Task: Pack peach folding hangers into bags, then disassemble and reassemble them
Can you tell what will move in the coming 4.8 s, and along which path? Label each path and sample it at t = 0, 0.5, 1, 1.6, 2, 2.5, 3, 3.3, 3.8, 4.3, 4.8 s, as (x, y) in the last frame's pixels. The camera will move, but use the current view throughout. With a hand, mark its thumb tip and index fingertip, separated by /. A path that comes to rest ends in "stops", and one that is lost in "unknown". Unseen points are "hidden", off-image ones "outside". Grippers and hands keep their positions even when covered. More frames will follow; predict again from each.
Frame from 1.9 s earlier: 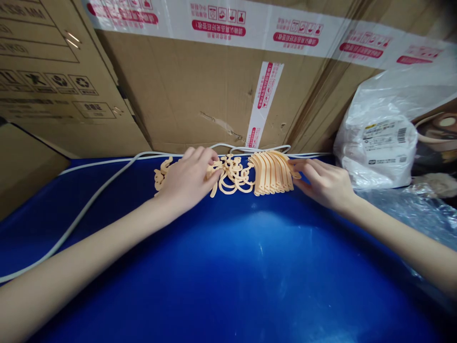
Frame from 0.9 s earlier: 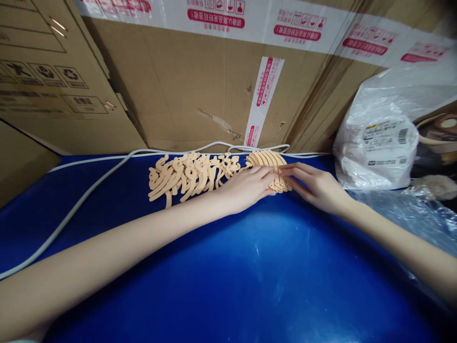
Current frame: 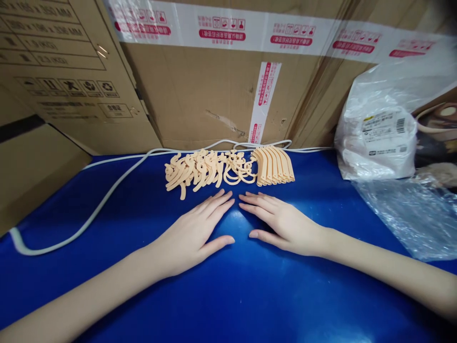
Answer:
right hand: (250, 236)/(238, 207) (253, 236)/(239, 209) (262, 188)/(254, 179) (264, 186)/(257, 175) (264, 185)/(256, 164) (251, 228)/(239, 206) (252, 228)/(240, 207) (253, 229)/(239, 208) (255, 224)/(240, 208) stops

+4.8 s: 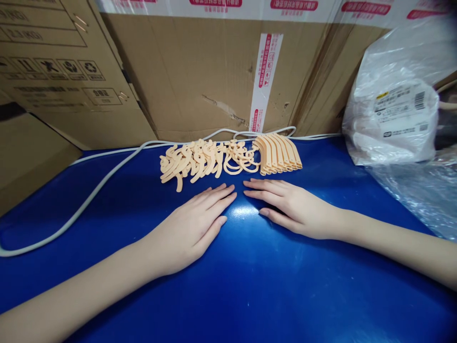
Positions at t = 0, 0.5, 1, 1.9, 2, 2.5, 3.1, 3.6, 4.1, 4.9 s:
long curved peach hanger arm: hidden hidden hidden hidden hidden hidden hidden (290, 148) (265, 179) (240, 239)
long curved peach hanger arm: (296, 150) (296, 150) (296, 150) (296, 150) (296, 150) (296, 150) (296, 150) (297, 154) (282, 173) (271, 189)
right hand: (260, 213)/(242, 196) (261, 213)/(243, 195) (260, 213)/(243, 195) (277, 155)/(270, 150) (287, 138)/(287, 132) (277, 143)/(290, 134) (278, 143)/(290, 137) (285, 145)/(289, 138) (281, 156)/(272, 150) (282, 197)/(271, 186)

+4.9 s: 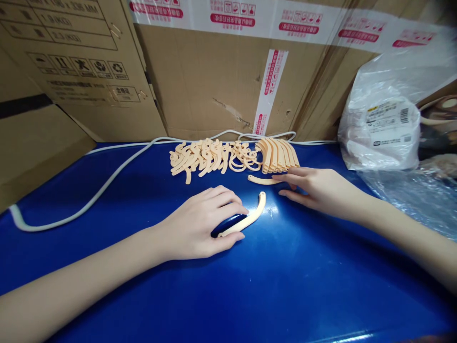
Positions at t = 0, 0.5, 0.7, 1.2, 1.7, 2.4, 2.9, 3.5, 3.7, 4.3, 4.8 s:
long curved peach hanger arm: (247, 221) (244, 224) (249, 226) (256, 223) (260, 220) (253, 210) (248, 207) (250, 208) stops
long curved peach hanger arm: (274, 181) (273, 195) (279, 208) (270, 194) (275, 213) (254, 200) (248, 199) (249, 200) (249, 204) stops
left hand: (241, 232)/(246, 217) (239, 219)/(252, 214) (237, 225)/(253, 225) (239, 231)/(259, 224) (239, 232)/(263, 222) (237, 211)/(239, 191) (233, 204)/(228, 204) (234, 206)/(234, 206) (230, 210)/(231, 211) (231, 209)/(227, 211) (229, 209)/(226, 210)
right hand: (282, 189)/(273, 181) (273, 196)/(277, 199) (272, 190)/(276, 199) (271, 198)/(265, 189) (264, 195)/(258, 192) (266, 220)/(249, 210) (266, 210)/(257, 204) (266, 210)/(257, 199) (265, 212)/(258, 206) (266, 182)/(262, 178) (241, 155)/(243, 155)

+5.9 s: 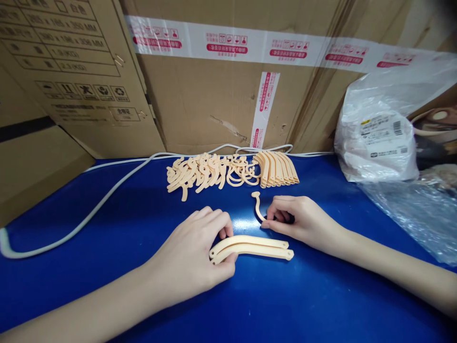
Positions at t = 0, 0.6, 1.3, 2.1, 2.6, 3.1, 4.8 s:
short notched peach hanger piece: hidden hidden hidden (185, 176) (187, 176) (236, 197) (223, 203)
left hand: (225, 251)/(226, 246) (230, 248)/(230, 243) (221, 211)/(215, 212) (187, 181)/(178, 185) (186, 181)/(180, 183) (218, 204)/(207, 210) (169, 178)/(160, 178)
right hand: (260, 223)/(271, 225) (261, 224)/(274, 224) (272, 209)/(273, 214) (273, 208)/(271, 211) (273, 208)/(269, 210) stops

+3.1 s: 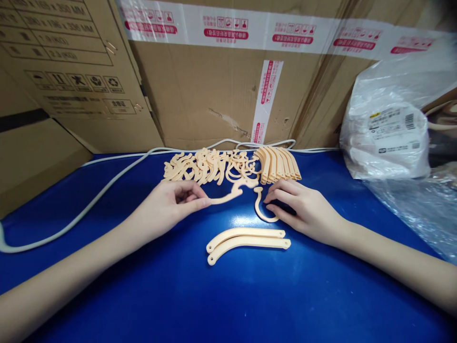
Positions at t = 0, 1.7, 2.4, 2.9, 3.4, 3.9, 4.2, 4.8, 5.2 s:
short notched peach hanger piece: (233, 193) (220, 200) stops
short notched peach hanger piece: hidden (174, 172) (180, 166) (184, 161) (222, 205) (221, 208) (220, 209) (223, 204) (225, 202)
left hand: (214, 201)/(202, 207) (163, 173)/(155, 173) unknown
right hand: (271, 204)/(267, 207) (272, 205)/(266, 207) (271, 205)/(266, 207) (271, 205)/(266, 205) (273, 212)/(263, 210) (256, 227)/(243, 209) (254, 229)/(237, 208) (255, 227)/(239, 204) (256, 226)/(240, 203)

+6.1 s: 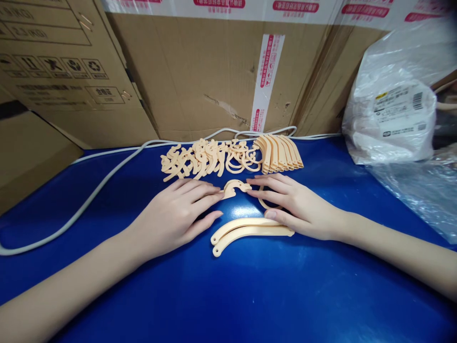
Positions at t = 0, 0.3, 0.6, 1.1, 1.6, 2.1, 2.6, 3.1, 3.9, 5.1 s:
long curved peach hanger arm: (252, 231) (252, 231) (252, 231) (263, 243) (281, 247) (213, 217) (202, 220) (214, 224) (221, 224) (227, 219)
peach hanger hook: (262, 203) (262, 203) (262, 203) (268, 205) (288, 173) (254, 171) (257, 177) (259, 181) (258, 187) (259, 182)
left hand: (220, 212)/(226, 197) (218, 211)/(226, 194) (235, 241)/(233, 230) (234, 241)/(229, 248) (243, 231)/(234, 233) (206, 170)/(198, 190) (220, 227)/(207, 244) (230, 237)/(226, 240) (229, 242)/(222, 256) (230, 237)/(241, 221)
right hand: (262, 214)/(243, 194) (263, 211)/(245, 194) (274, 188)/(256, 183) (277, 189)/(269, 187) (270, 194)/(271, 196) (250, 191)/(258, 205) (255, 202)/(259, 212) (257, 204)/(257, 204) (255, 209)/(255, 202) (255, 204)/(248, 175)

